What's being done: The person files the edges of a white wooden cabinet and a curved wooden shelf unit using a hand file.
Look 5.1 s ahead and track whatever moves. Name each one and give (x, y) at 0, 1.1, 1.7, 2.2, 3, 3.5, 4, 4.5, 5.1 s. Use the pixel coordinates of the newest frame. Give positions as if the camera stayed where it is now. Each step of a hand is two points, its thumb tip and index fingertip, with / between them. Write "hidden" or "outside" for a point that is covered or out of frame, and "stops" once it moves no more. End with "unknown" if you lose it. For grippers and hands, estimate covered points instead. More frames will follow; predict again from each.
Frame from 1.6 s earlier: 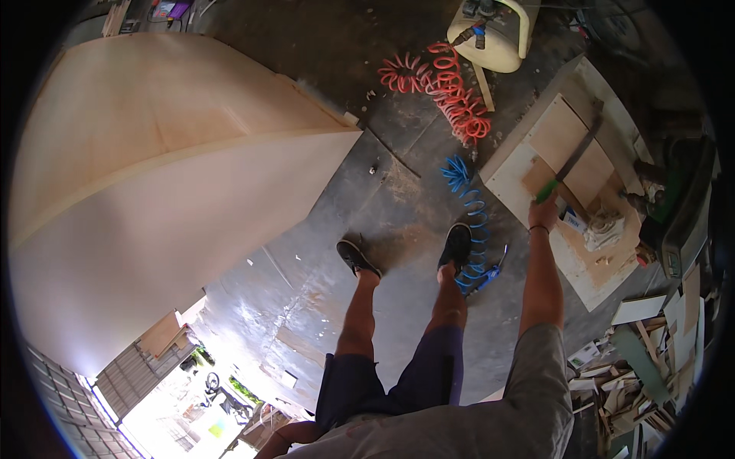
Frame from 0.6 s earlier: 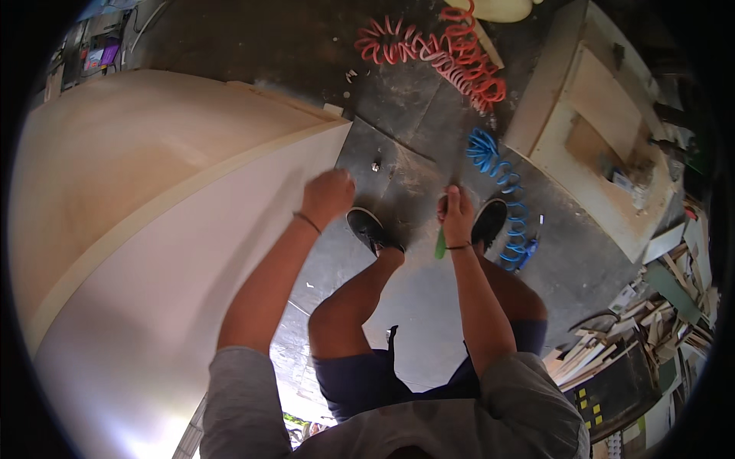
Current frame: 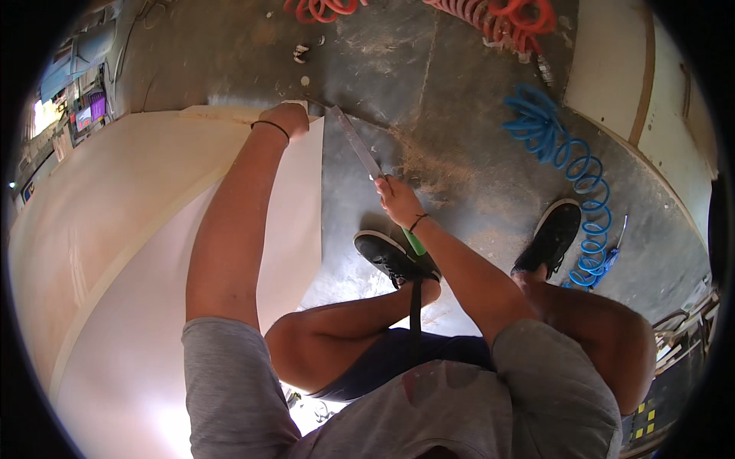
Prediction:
metal hand file with green handle: (378, 179) (371, 176) (365, 180) (367, 179) (364, 178) (360, 178) (358, 179) (354, 181) (367, 172)
left hand: (294, 123)/(294, 123) (329, 97)/(299, 101) (325, 107)/(298, 106) (326, 107)/(299, 106) (322, 105)/(301, 104) (321, 99)/(298, 101) (344, 137)/(293, 130) (334, 135)/(287, 120) (307, 113)/(308, 103)
right hand: (378, 180)/(382, 192) (370, 177)/(374, 183) (365, 182)/(369, 186) (365, 182)/(369, 186) (363, 182)/(368, 184) (361, 184)/(365, 188) (358, 186)/(362, 190) (352, 188)/(357, 190) (368, 175)/(371, 179)

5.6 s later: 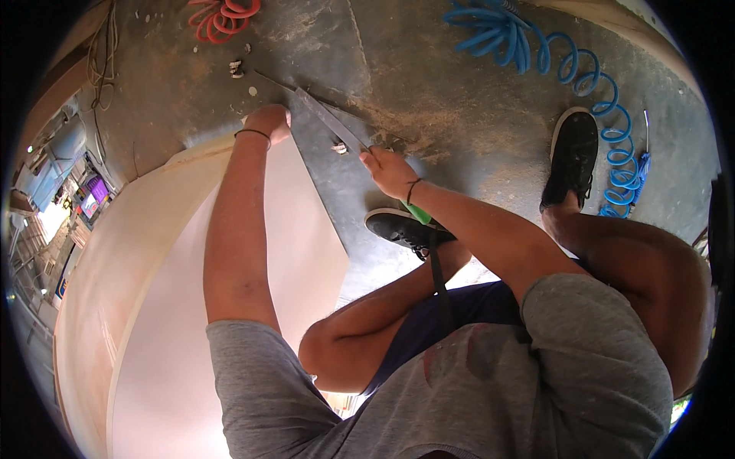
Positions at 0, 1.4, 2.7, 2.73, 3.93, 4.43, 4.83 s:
metal hand file with green handle: (363, 150) (344, 176) (351, 166) (354, 168) (328, 174) (343, 178) (339, 180)
left hand: (279, 127)/(282, 128) (309, 144)/(266, 136) (331, 307)/(314, 294) (344, 291)/(326, 275) (362, 203)/(357, 206) (380, 212)/(378, 216) (372, 214)/(371, 215)
right hand: (362, 156)/(370, 164) (343, 182)/(351, 185) (344, 169)/(346, 175) (346, 168)/(348, 174) (321, 175)/(329, 170) (336, 182)/(343, 183) (332, 184)/(340, 181)

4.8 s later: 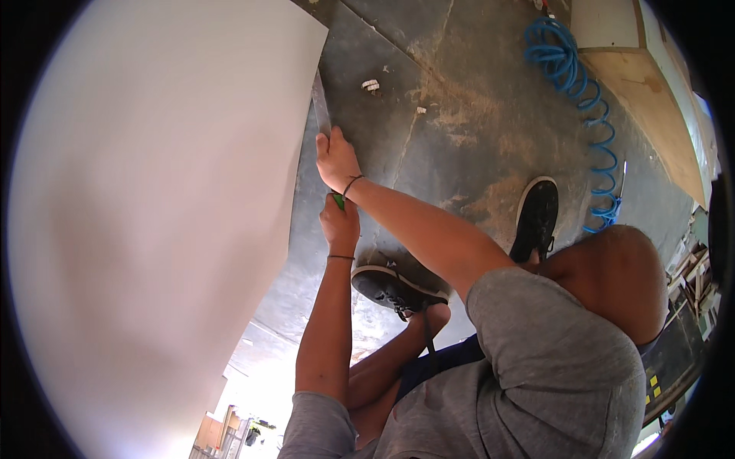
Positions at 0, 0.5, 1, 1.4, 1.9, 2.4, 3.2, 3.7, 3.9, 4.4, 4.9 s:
metal hand file with green handle: (327, 138) (318, 136) (329, 144) (324, 146) (327, 151) (324, 160) (323, 178) (322, 174) (318, 173) (328, 185) (318, 185)
left hand: (348, 195)/(342, 199) (338, 189)/(332, 196) (358, 200)/(351, 206) (351, 199)/(344, 204) (353, 201)/(346, 207) (356, 210)/(350, 217) (352, 225)/(346, 230) (350, 222)/(345, 227) (342, 221)/(337, 230) (357, 233)/(352, 238) (345, 235)/(340, 237)
right hand: (320, 136)/(328, 140) (308, 135)/(314, 139) (321, 144)/(328, 150) (316, 142)/(326, 149) (321, 147)/(327, 154) (319, 158)/(326, 167) (317, 179)/(327, 185) (315, 173)/(325, 176) (311, 171)/(320, 177) (321, 185)/(330, 191) (311, 187)/(321, 192)

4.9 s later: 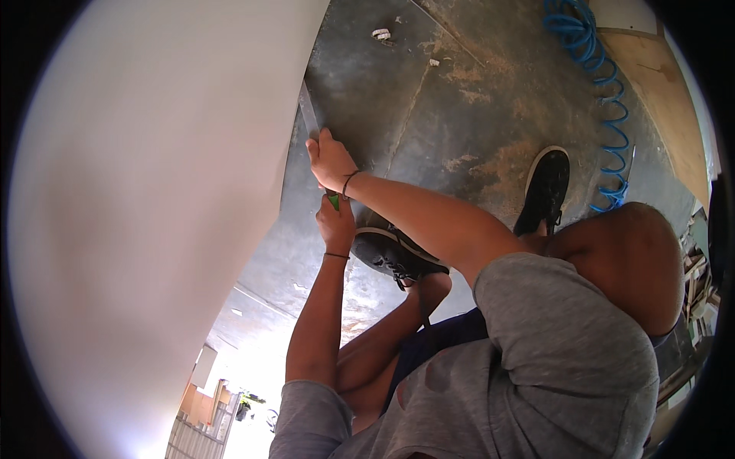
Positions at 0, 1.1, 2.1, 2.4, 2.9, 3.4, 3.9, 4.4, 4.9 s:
metal hand file with green handle: (317, 140) (315, 154) (311, 165) (307, 165) (315, 166) (399, 99) (391, 111) (359, 132) (326, 144)
left hand: (344, 194)/(338, 197) (340, 205)/(335, 211) (336, 216)/(331, 223) (324, 215)/(319, 222) (314, 211)/(312, 216) (286, 103)/(290, 87) (289, 107)/(289, 93) (285, 120)/(287, 110) (314, 160)/(335, 155)
right hand: (310, 140)/(320, 147) (307, 156)/(318, 162) (306, 169)/(317, 172) (298, 168)/(310, 170) (305, 164)/(313, 167) (394, 81)/(393, 91) (384, 96)/(385, 102) (345, 110)/(347, 120) (315, 119)/(324, 128)

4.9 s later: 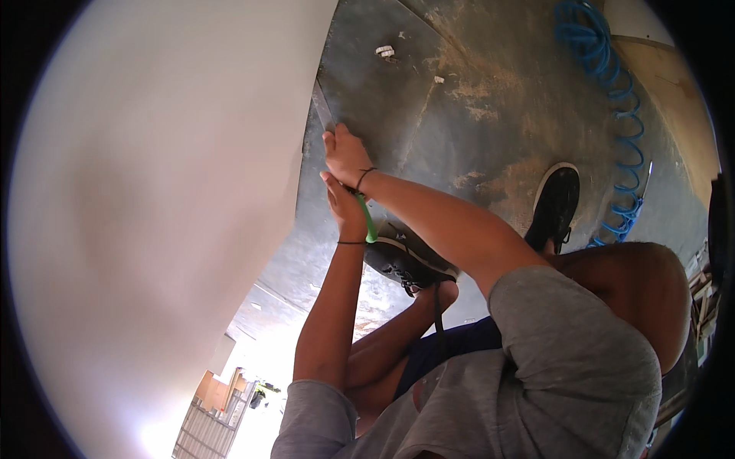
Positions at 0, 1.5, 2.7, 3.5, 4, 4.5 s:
metal hand file with green handle: (339, 155) (322, 166) (425, 172) (415, 186) stops
narrow white wooden board: hidden hidden hidden (277, 161) (277, 153) (276, 143)
left hand: (325, 174)/(346, 168) (337, 204)/(337, 204) (252, 274)/(253, 262) (300, 218)/(285, 208) (292, 206)/(280, 197) (282, 192)/(276, 188)
right hand: (326, 134)/(335, 142) (313, 155)/(324, 157) (418, 168)/(418, 158) (200, 456)/(170, 451) outside (162, 457)/outside

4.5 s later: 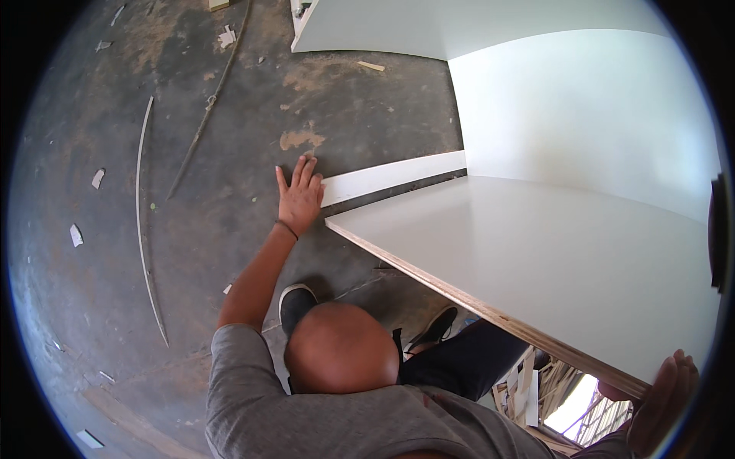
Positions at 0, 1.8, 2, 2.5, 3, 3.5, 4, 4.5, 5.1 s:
metal hand file with green handle: (416, 272) (416, 272) (416, 272) (416, 272) (416, 272) (410, 272) (383, 243) (364, 241) (363, 238)
narrow white wooden board: (390, 176) (394, 127) (394, 127) (394, 127) hidden hidden hidden hidden hidden
left hand: (322, 188)/(318, 180) (340, 192)/(336, 203) (345, 189)/(339, 203) (358, 173)/(346, 199) (306, 178)/(305, 186) (329, 279)/(318, 166) (585, 367)/(559, 213) (605, 353)/(604, 227) (610, 344)/(608, 233)
right hand: (666, 362)/(672, 354) (631, 367)/(678, 344) (628, 367)/(669, 346) (608, 376)/(650, 357) (430, 270)/(429, 257) (402, 270)/(403, 265) (381, 231)/(373, 234) (365, 219)/(357, 225) (362, 223)/(355, 228)

